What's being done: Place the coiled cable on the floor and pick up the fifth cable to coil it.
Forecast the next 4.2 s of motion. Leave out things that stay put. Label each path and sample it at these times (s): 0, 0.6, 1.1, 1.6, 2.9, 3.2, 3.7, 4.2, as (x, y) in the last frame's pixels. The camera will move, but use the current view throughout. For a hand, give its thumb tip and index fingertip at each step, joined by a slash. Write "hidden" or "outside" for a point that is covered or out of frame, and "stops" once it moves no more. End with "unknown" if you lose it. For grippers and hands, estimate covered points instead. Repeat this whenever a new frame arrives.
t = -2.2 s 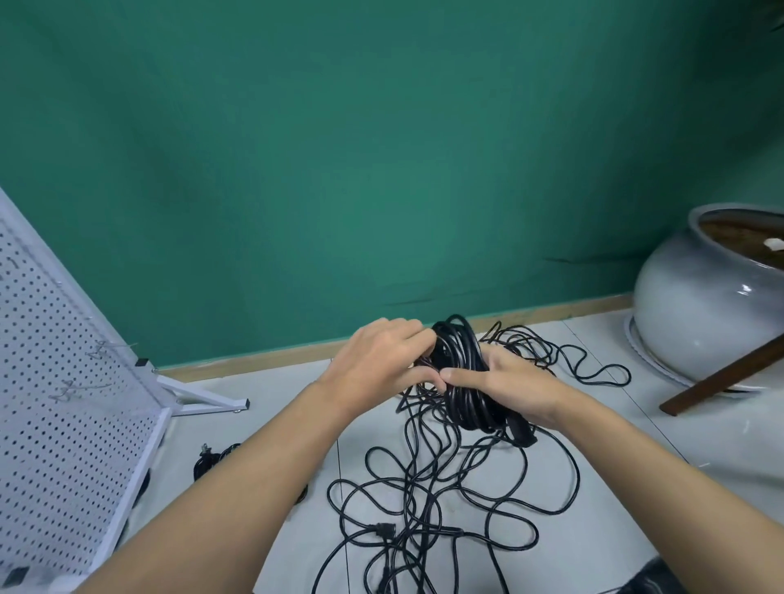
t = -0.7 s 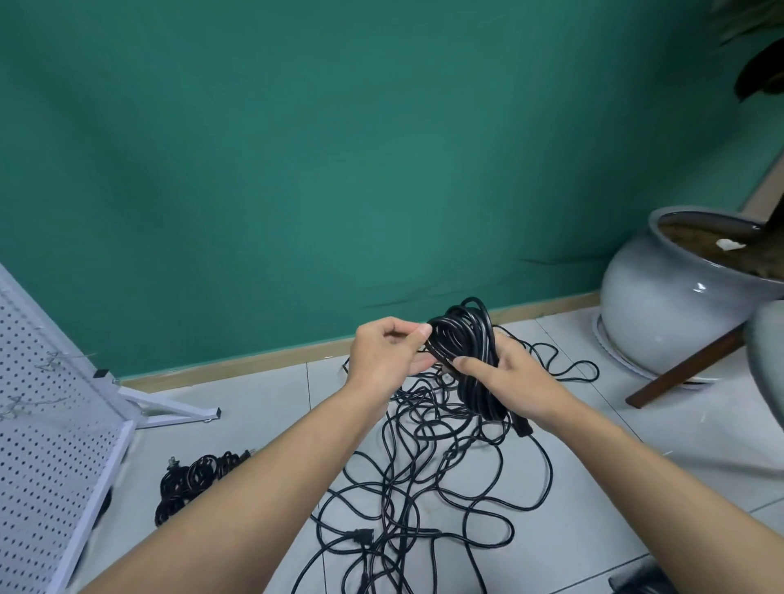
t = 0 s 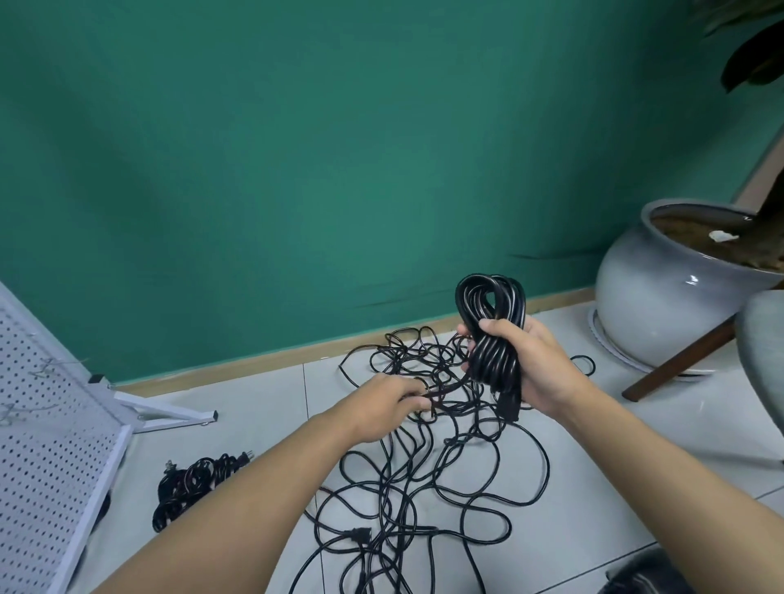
black coiled power cable: (494, 337) (450, 359) (436, 386) (429, 398) (415, 376) (448, 326) (428, 381) (403, 398)
left hand: (427, 397)/(416, 410) (416, 361)/(400, 342) (414, 366)/(388, 343) (415, 397)/(414, 359) (389, 367)/(392, 381) (420, 381)/(424, 411) (432, 370)/(407, 366) (409, 351)/(396, 365)
right hand: (478, 324)/(465, 324) (429, 351)/(426, 346) (412, 392)/(402, 377) (408, 429)/(409, 405) (416, 404)/(407, 382) (444, 352)/(463, 339) (442, 386)/(428, 363) (412, 424)/(401, 361)

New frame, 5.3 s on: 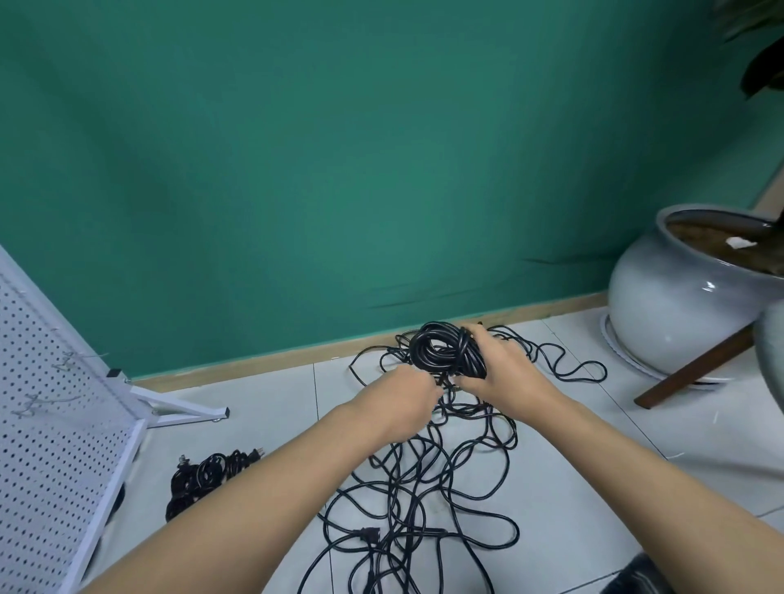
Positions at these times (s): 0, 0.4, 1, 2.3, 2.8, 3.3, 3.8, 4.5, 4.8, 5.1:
black coiled power cable: (458, 352) (454, 364) (421, 403) (454, 352) (422, 409) (411, 419) (422, 380) (460, 332) (451, 363) (412, 390)
left hand: (430, 382)/(423, 402) (448, 393)/(431, 393) (431, 402)/(394, 357) (441, 379)/(432, 394) (425, 395)/(414, 380) (408, 399)/(391, 382) (367, 358)/(394, 365) (431, 395)/(431, 411) (438, 359)/(429, 362) (424, 363)/(401, 344)
right hand: (457, 377)/(454, 331) (458, 394)/(465, 365) (429, 422)/(408, 362) (437, 370)/(451, 350) (421, 448)/(408, 387) (433, 428)/(393, 369) (432, 406)/(408, 347) (458, 357)/(471, 304) (451, 389)/(435, 343) (428, 413)/(413, 348)

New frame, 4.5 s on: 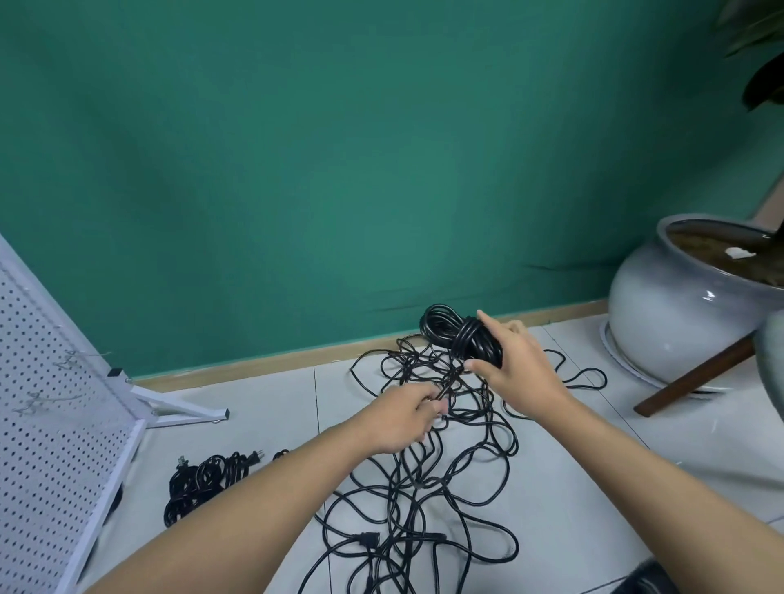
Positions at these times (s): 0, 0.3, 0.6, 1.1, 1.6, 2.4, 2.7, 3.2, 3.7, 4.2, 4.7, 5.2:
black coiled power cable: (466, 337) (456, 368) (417, 393) (420, 389) (449, 346) (444, 383) (411, 403) (416, 398) (437, 351) (458, 341) (437, 372) (427, 391)
left hand: (436, 399)/(435, 415) (444, 363)/(435, 367) (430, 367)/(407, 347) (420, 354)/(410, 353) (414, 401)/(414, 402) (437, 381)/(422, 386) (419, 380)/(394, 343) (419, 378)/(401, 345) (392, 395)/(405, 374) (411, 382)/(422, 399) (431, 365)/(416, 357) (428, 389)/(388, 342)
right hand: (463, 362)/(476, 309) (455, 393)/(440, 347) (433, 417)/(419, 352) (432, 411)/(410, 352) (451, 373)/(450, 316) (452, 400)/(433, 349) (429, 413)/(402, 335) (433, 410)/(406, 355) (444, 375)/(438, 325) (463, 354)/(478, 311) (447, 386)/(430, 341) (442, 398)/(408, 339)

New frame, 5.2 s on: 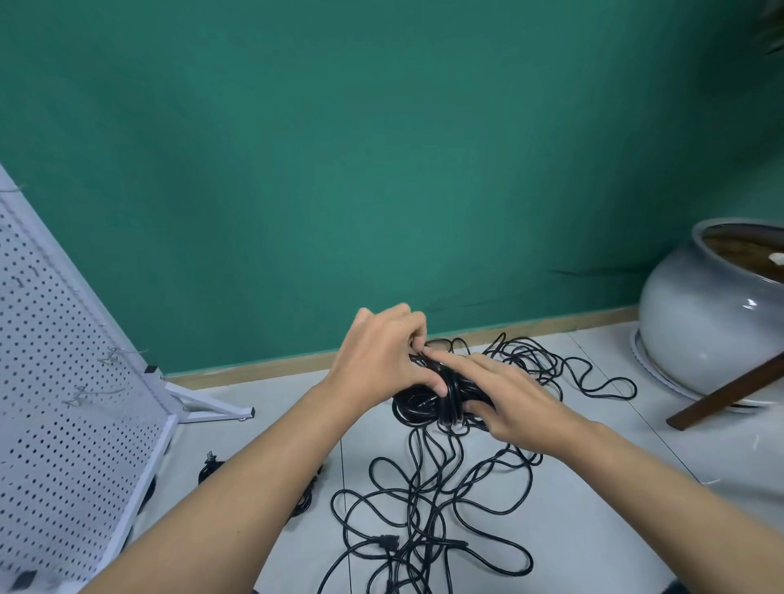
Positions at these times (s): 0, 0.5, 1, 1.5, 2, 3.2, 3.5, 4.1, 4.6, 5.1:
black coiled power cable: (450, 396) (447, 396) (451, 379) (467, 344) (445, 342) (457, 384) (467, 380) (465, 389) (470, 391) (461, 386)
left hand: (451, 393)/(411, 345) (441, 389)/(423, 355) (391, 343)/(431, 344) (428, 378)/(440, 399) (429, 329)/(436, 372) (411, 358)/(426, 358) (409, 379)/(444, 379) (442, 369)/(441, 359) (454, 363)/(449, 363) (449, 371)/(428, 375)
right hand: (464, 403)/(431, 343) (463, 402)/(427, 353) (469, 388)/(441, 344) (480, 359)/(474, 310) (466, 365)/(460, 317) (450, 361)/(469, 358) (460, 354)/(477, 353) (457, 366)/(472, 360) (464, 354)/(471, 359) (456, 352)/(460, 351)

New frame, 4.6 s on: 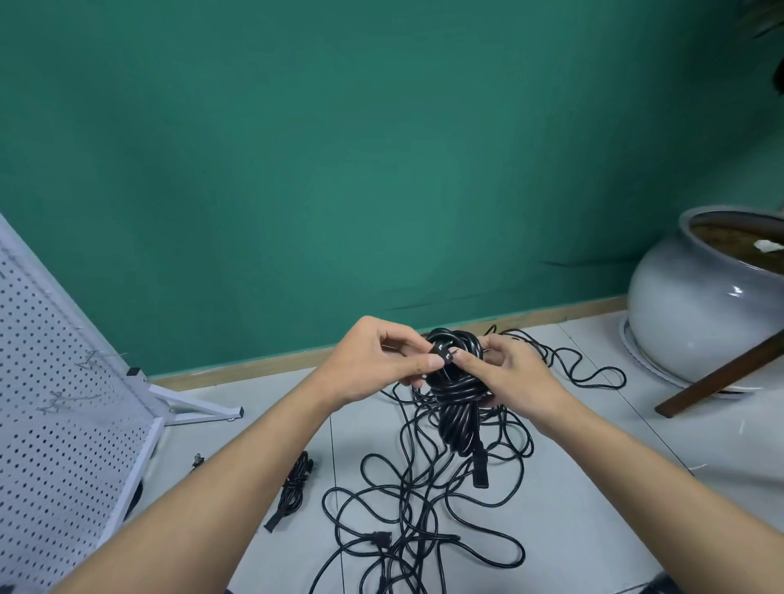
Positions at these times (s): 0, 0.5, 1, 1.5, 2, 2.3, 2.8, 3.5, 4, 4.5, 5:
black coiled power cable: (457, 388) (447, 383) (431, 391) (421, 396) (390, 408) (394, 403) (390, 398) (375, 407) (373, 397) stops
left hand: (439, 361)/(434, 360) (435, 368)/(414, 373) (425, 358)/(414, 366) (395, 356)/(381, 386) (377, 366)/(367, 375) (379, 364)/(373, 371) (376, 367)/(377, 374) (398, 360)/(368, 381) (379, 350)/(377, 365) (371, 343)/(375, 355) (370, 364)/(365, 377)
right hand: (450, 350)/(458, 355) (442, 349)/(447, 347) (433, 363)/(436, 365) (443, 361)/(417, 357) (406, 371)/(394, 363) (408, 372)/(399, 358) (402, 369)/(389, 359) (394, 375)/(391, 373) (386, 370)/(370, 355) (383, 356)/(372, 344) (375, 366)/(370, 349)

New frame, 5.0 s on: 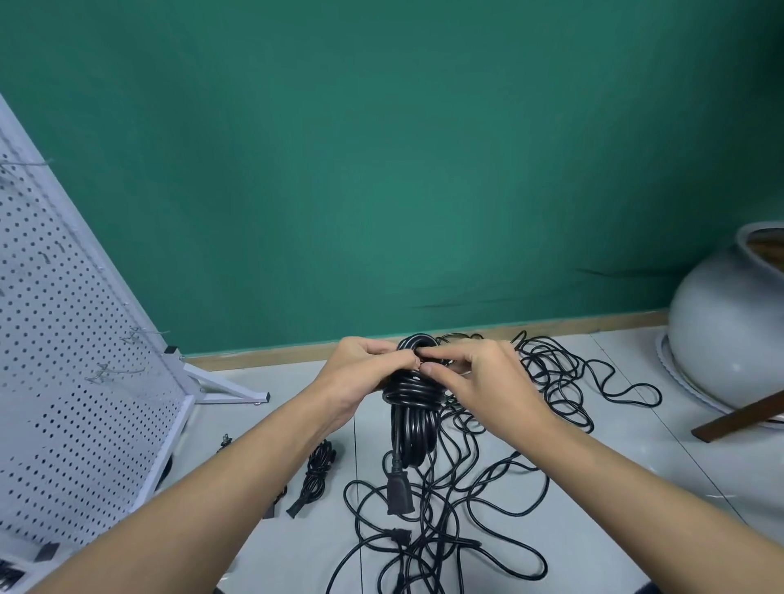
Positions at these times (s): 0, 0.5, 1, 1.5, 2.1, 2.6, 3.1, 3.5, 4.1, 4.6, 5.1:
black coiled power cable: (415, 398) (420, 395) (417, 393) (423, 383) (430, 388) (435, 390) (423, 393) (436, 412) (419, 389) (411, 388) (385, 400)
left hand: (418, 364)/(407, 376) (413, 368)/(420, 341) (410, 364)/(420, 342) (409, 358)/(420, 328) (425, 353)/(427, 322) (426, 350)/(428, 326) (421, 348)/(427, 337) (437, 379)/(440, 353) (417, 349)/(413, 329) (404, 349)/(409, 321) (386, 360)/(399, 325)
right hand: (422, 366)/(416, 348) (428, 356)/(418, 349) (424, 347)/(419, 343) (424, 343)/(422, 336) (437, 336)/(433, 340) (447, 332)/(439, 336) (439, 341)/(436, 344) (448, 328)/(446, 341) (430, 369)/(423, 345) (418, 356)/(411, 347) (393, 360)/(390, 355)

